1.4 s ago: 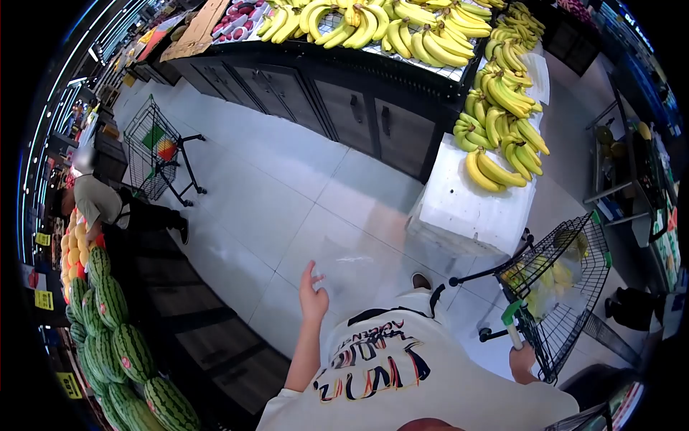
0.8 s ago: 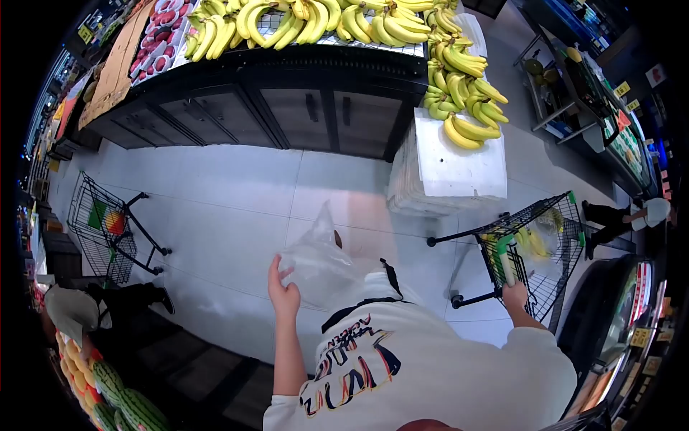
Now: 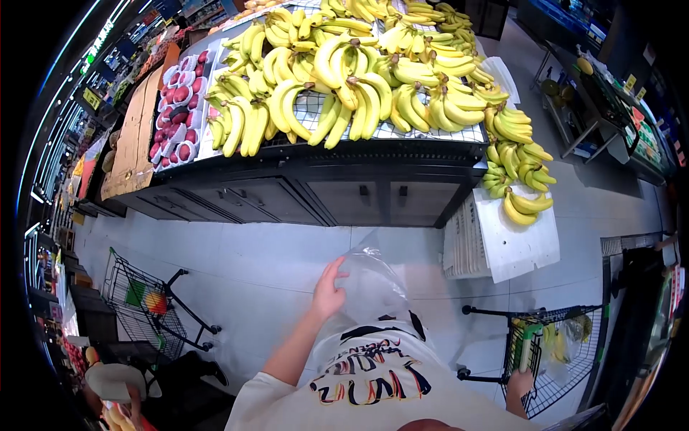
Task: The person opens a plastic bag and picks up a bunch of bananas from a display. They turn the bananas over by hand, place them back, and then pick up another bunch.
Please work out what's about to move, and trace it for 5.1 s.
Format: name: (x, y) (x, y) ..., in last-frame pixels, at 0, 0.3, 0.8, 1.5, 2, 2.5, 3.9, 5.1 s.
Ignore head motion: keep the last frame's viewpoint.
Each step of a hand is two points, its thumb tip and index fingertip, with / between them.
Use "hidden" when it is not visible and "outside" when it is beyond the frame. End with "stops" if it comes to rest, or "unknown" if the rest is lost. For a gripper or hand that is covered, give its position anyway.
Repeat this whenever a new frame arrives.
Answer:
clear plastic bag: (371, 282) (369, 253) (323, 231) (260, 254) (236, 236) (201, 197) (156, 113) (183, 133)
shopping cart with green trim: (547, 350) (524, 353) (445, 361) (350, 373) (304, 344) (260, 280) (232, 197) (232, 197)
left hand: (335, 290)/(341, 258) (330, 253)/(344, 228) (299, 228)/(323, 214) (234, 242)/(253, 229) (219, 231)/(235, 220) (191, 202)/(201, 202) (137, 129)/(136, 106) (166, 150)/(170, 131)
right hand: (517, 372)/(520, 373) (487, 374)/(491, 378) (419, 352)/(421, 358) (328, 324)/(331, 331) (291, 293)/(296, 298) (248, 254)/(252, 260) (140, 147)/(155, 118) (197, 158)/(201, 160)

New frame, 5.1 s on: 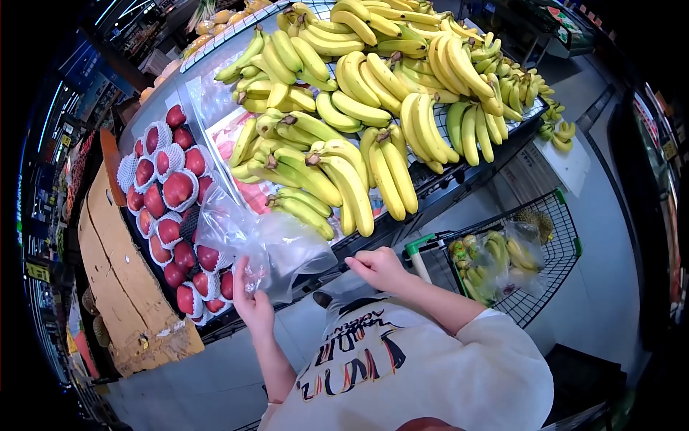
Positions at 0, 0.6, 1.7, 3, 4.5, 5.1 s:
clear plastic bag: (264, 246) (271, 232) (260, 229) (215, 242) stops
bunch of yellow bananas: (425, 130) (419, 121) (462, 114) (400, 185) (288, 251) (297, 245)
left hand: (258, 294)/(241, 258) (277, 282)/(266, 250) (277, 271)/(243, 244) (290, 266)/(274, 213) (275, 244)/(297, 223) (275, 237)/(292, 221)
right hand: (350, 265)/(356, 264) (418, 151)/(443, 115) (457, 147)/(463, 115) (466, 206)/(411, 151) (332, 318)/(320, 299) (357, 274)/(342, 272)

